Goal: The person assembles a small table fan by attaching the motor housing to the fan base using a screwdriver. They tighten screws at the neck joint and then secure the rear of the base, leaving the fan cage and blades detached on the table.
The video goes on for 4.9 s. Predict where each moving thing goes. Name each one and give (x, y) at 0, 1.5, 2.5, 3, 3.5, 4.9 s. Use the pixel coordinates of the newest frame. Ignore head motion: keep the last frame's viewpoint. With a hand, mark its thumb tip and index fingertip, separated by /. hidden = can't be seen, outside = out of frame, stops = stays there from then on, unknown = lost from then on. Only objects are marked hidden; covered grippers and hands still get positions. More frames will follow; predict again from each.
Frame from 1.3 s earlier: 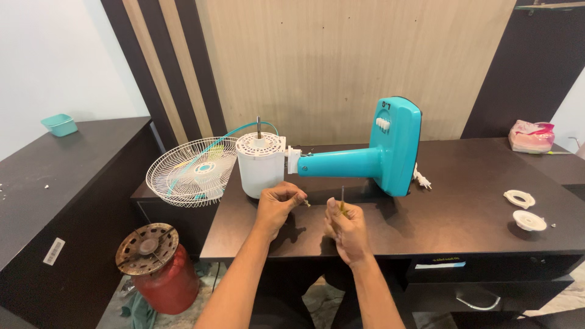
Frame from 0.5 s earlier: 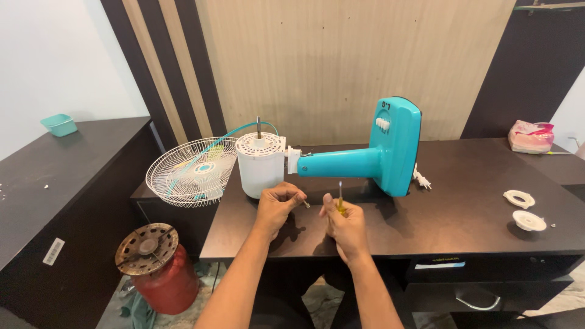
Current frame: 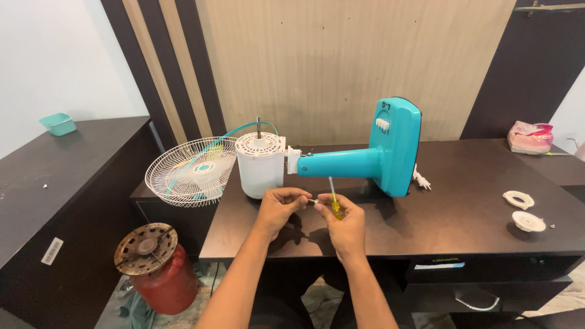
left hand: (307, 199)/(309, 196) (316, 211)/(310, 191) (319, 207)/(322, 193) (324, 209)/(329, 207) (319, 208)/(323, 208) (320, 206)/(316, 203)

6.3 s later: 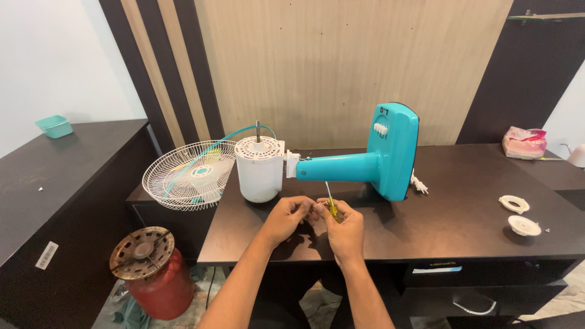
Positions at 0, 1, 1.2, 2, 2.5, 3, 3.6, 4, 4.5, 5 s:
yellow-handled screwdriver: (332, 206) (331, 205) (331, 204) (330, 204) (330, 204) (329, 204) (329, 204) (332, 204) (341, 209) (498, 192)
metal bolt: (314, 205) (315, 203) (316, 204) (315, 203) (316, 202) (316, 202) (314, 203) (314, 203) (328, 205) (479, 190)
right hand: (316, 206)/(317, 202) (316, 206)/(315, 201) (317, 205)/(316, 201) (316, 205)/(316, 201) (315, 205)/(314, 201) (314, 206)/(314, 202) (313, 206)/(314, 202) (318, 205)/(319, 199) (332, 210)/(335, 204) (490, 194)/(504, 192)

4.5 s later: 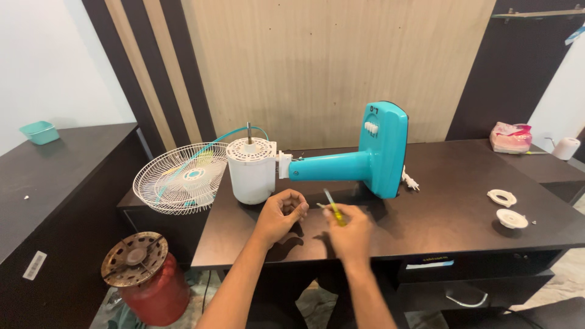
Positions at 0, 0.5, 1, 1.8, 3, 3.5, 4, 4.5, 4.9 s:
teal table fan body with white motor housing: (326, 167) (326, 167) (326, 167) (326, 167) (328, 167) (330, 176) (340, 175) stops
yellow-handled screwdriver: (335, 209) (488, 188) (560, 206) (506, 204) (411, 162) (413, 187) (415, 193) (448, 209) (427, 203)
metal bolt: (322, 206) (469, 187) (538, 207) (535, 211) stops
left hand: (308, 205)/(305, 206) (310, 209)/(306, 213) (311, 208)/(307, 212) (294, 190)/(288, 194) (263, 196)/(231, 166) (257, 194)/(232, 169) (244, 209)/(241, 173) (250, 188)/(243, 175) (263, 195)/(242, 176)
right hand: (326, 210)/(329, 204) (480, 190)/(493, 188) (549, 210)/(565, 213) (491, 203)/(500, 210) (377, 168)/(401, 157) (379, 185)/(401, 175) (392, 183)/(412, 167) (425, 208)/(416, 196) (428, 180)/(407, 188)

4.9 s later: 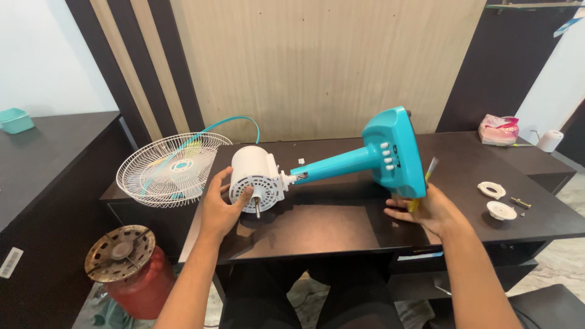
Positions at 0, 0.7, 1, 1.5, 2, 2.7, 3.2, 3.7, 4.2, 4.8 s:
teal table fan body with white motor housing: (333, 165) (329, 163) (329, 163) (334, 163) (334, 163) (347, 163) (353, 164) stops
yellow-handled screwdriver: (418, 195) hidden hidden hidden (335, 202) (367, 214) stops
white plastic wing knob: (301, 161) (301, 161) (301, 161) (301, 161) (301, 161) (301, 161) (322, 161) stops
left hand: (253, 188)/(231, 169) (252, 187)/(229, 174) (250, 187)/(228, 173) (237, 179)/(231, 186) (234, 180)/(232, 192) (315, 149)/(302, 135) (319, 163)/(300, 165) (318, 164)/(302, 165) (317, 166)/(303, 166) (317, 166)/(307, 167)
right hand: (419, 172)/(398, 180) (395, 179)/(389, 184) (397, 183)/(390, 187) (378, 186)/(385, 188) (332, 206)/(342, 200) (316, 171)/(328, 155) (323, 169)/(332, 154) (322, 170)/(330, 156) stops

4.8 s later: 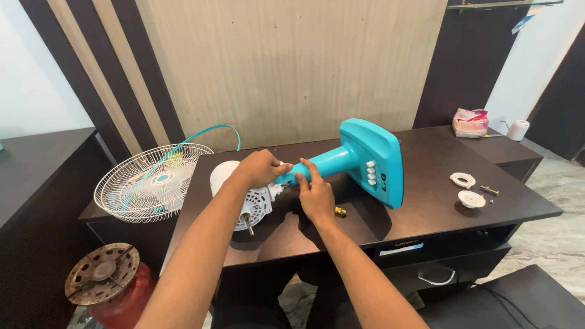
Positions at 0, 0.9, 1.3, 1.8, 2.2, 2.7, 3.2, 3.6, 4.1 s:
left hand: (291, 168)/(282, 170) (289, 171)/(287, 165) (286, 169)/(284, 168) (295, 165)/(281, 166) (288, 164)/(278, 158) (288, 165)/(277, 157) (272, 168)/(291, 162) (275, 174)/(293, 162) (278, 170)/(293, 148)

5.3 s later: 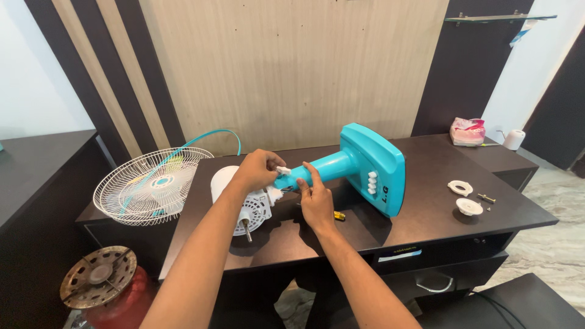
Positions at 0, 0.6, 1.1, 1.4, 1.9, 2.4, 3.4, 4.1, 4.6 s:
left hand: (274, 174)/(282, 165) (270, 175)/(278, 166) (281, 162)/(282, 158) (285, 172)/(283, 163) (285, 175)/(288, 168) (286, 171)/(280, 170) (282, 166)/(284, 161) (277, 172)/(289, 162) (287, 176)/(292, 172)

